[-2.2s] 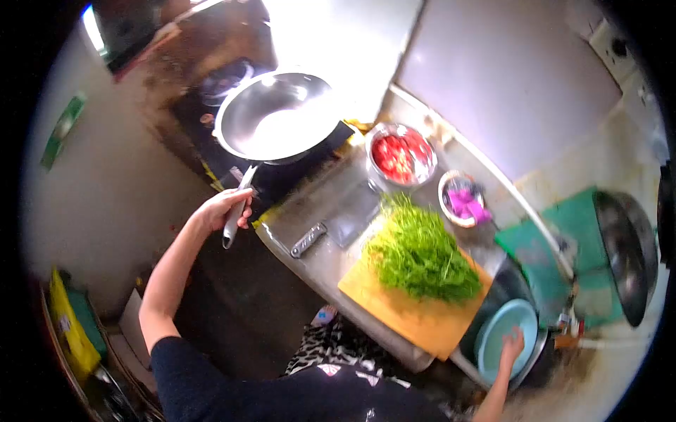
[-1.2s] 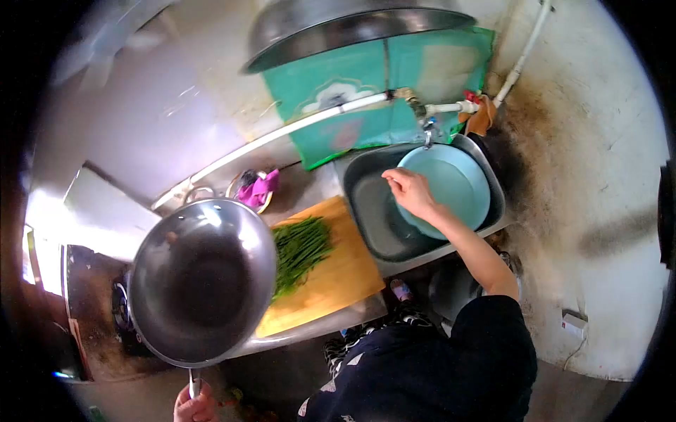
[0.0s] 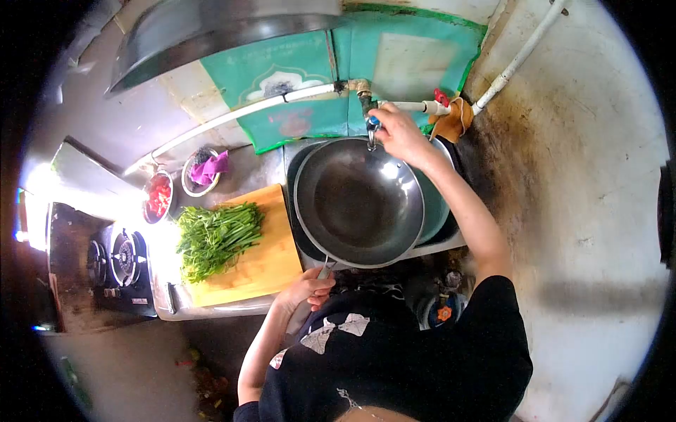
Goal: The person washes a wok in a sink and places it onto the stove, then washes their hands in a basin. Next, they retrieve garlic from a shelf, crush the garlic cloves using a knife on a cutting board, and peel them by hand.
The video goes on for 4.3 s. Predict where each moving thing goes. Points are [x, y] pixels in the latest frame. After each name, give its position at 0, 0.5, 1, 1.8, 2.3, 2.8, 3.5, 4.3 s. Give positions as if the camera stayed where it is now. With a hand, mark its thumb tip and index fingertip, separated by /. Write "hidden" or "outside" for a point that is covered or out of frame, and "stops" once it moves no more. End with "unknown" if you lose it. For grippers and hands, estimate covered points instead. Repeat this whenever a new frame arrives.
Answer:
dark metal wok: [358, 203] [333, 210] [331, 191] [337, 206] [361, 207] [355, 205] [368, 195] [380, 192]
steel wool scrubber: [201, 158] [201, 158] [201, 158] [362, 186] hidden hidden hidden hidden
left hand: [336, 281]/[330, 282] [322, 278]/[319, 282] [325, 279]/[321, 284] [322, 277]/[316, 286] [331, 270]/[325, 276] [335, 274]/[325, 281] [339, 252]/[330, 256] [347, 245]/[337, 248]
right hand: [377, 133]/[373, 116] [241, 173]/[235, 169] [196, 160]/[196, 159] [347, 188]/[357, 181] [377, 132]/[386, 152] [345, 187]/[352, 167] [344, 182]/[349, 166] [326, 202]/[331, 184]

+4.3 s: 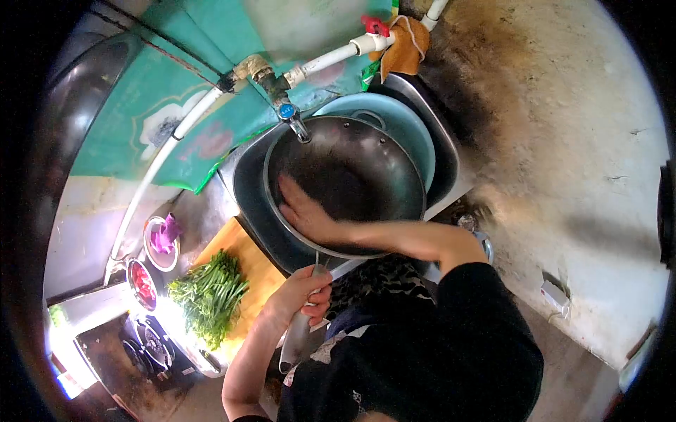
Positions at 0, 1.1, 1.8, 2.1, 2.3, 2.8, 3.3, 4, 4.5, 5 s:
right hand: [290, 214]/[285, 189] [294, 138]/[304, 116] [352, 151]/[333, 137] [315, 239]/[306, 220] [378, 173]/[362, 162] [283, 212]/[279, 191] [353, 235]/[348, 215] [374, 230]/[360, 218] [337, 240]/[319, 226] [314, 238]/[300, 217]

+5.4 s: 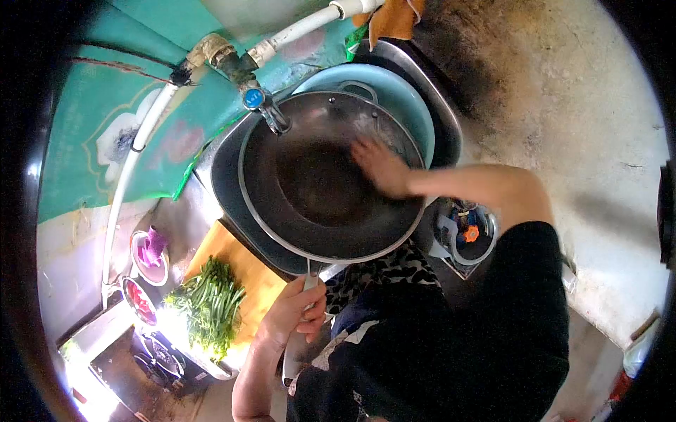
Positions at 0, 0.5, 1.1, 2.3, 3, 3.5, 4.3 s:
steel wool scrubber: [368, 143] [368, 129] [353, 212] hidden [367, 191] [340, 121] [315, 166]
right hand: [361, 169]/[346, 152] [364, 162]/[354, 144] [355, 215]/[351, 209] [311, 144]/[303, 137] [375, 197]/[367, 192] [350, 159]/[342, 153] [323, 175]/[315, 169]

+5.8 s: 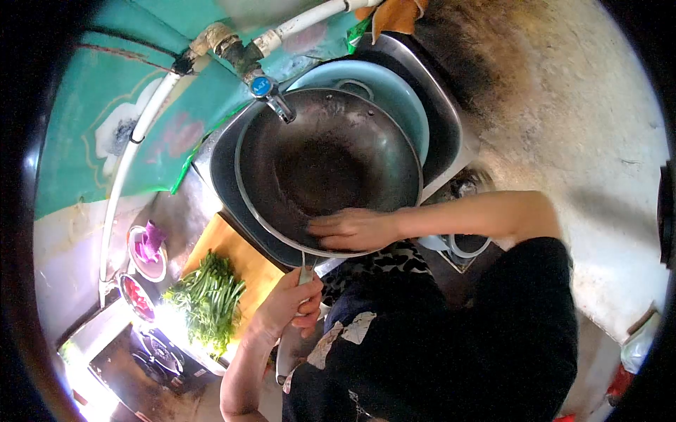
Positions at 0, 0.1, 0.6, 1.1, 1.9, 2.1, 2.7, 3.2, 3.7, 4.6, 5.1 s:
steel wool scrubber: [313, 227] hidden hidden hidden hidden [326, 159] [325, 144] hidden hidden hidden hidden
right hand: [329, 236]/[320, 221] [358, 210]/[348, 197] [319, 197]/[312, 181] [317, 194]/[315, 177] [342, 221]/[332, 199] [325, 188]/[321, 167] [325, 177]/[324, 160] [318, 218]/[313, 198] [321, 184]/[315, 169] [309, 177]/[309, 162] [322, 207]/[318, 190]

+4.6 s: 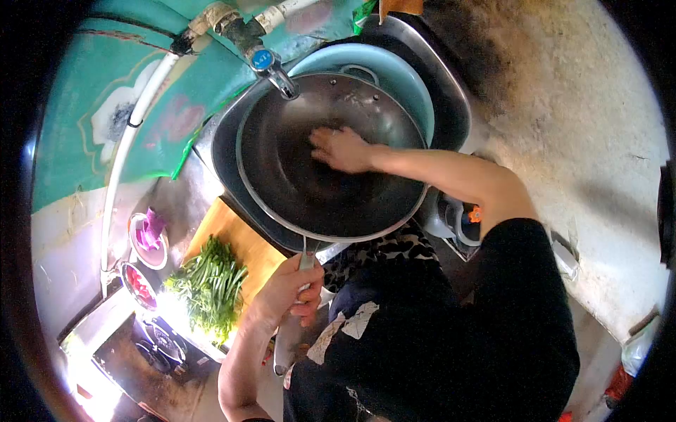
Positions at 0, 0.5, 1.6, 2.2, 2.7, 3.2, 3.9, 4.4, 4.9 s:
steel wool scrubber: hidden hidden [341, 127] [313, 126] [365, 124] [321, 123] [369, 132] [353, 114] [362, 120]
right hand: [313, 158]/[314, 144] [327, 189]/[323, 172] [338, 156]/[334, 142] [328, 153]/[316, 135] [355, 150]/[343, 132] [332, 156]/[318, 137] [350, 163]/[352, 136] [337, 149]/[341, 122] [298, 110]/[320, 84]

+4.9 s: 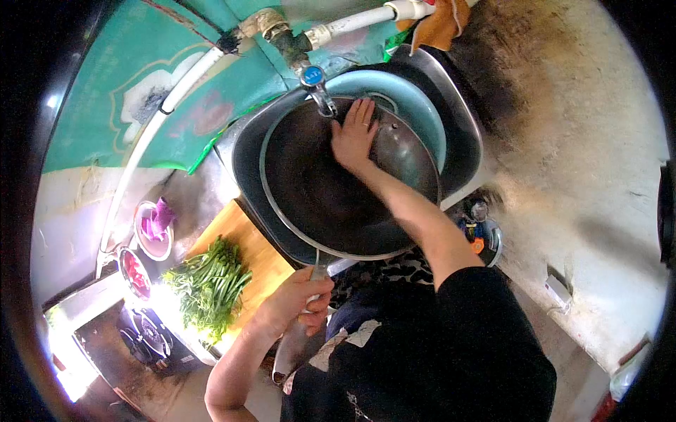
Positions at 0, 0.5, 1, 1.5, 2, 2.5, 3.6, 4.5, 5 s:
steel wool scrubber: [381, 144] [389, 152] [395, 169] [401, 188] hidden hidden [322, 230] [374, 144] [400, 204]
right hand: [322, 126]/[346, 105] [391, 180]/[376, 167] [358, 261]/[342, 244] [395, 228]/[383, 219] [366, 247]/[349, 234] [335, 239]/[324, 220] [336, 247]/[325, 226] [373, 184]/[372, 164] [397, 221]/[396, 206]

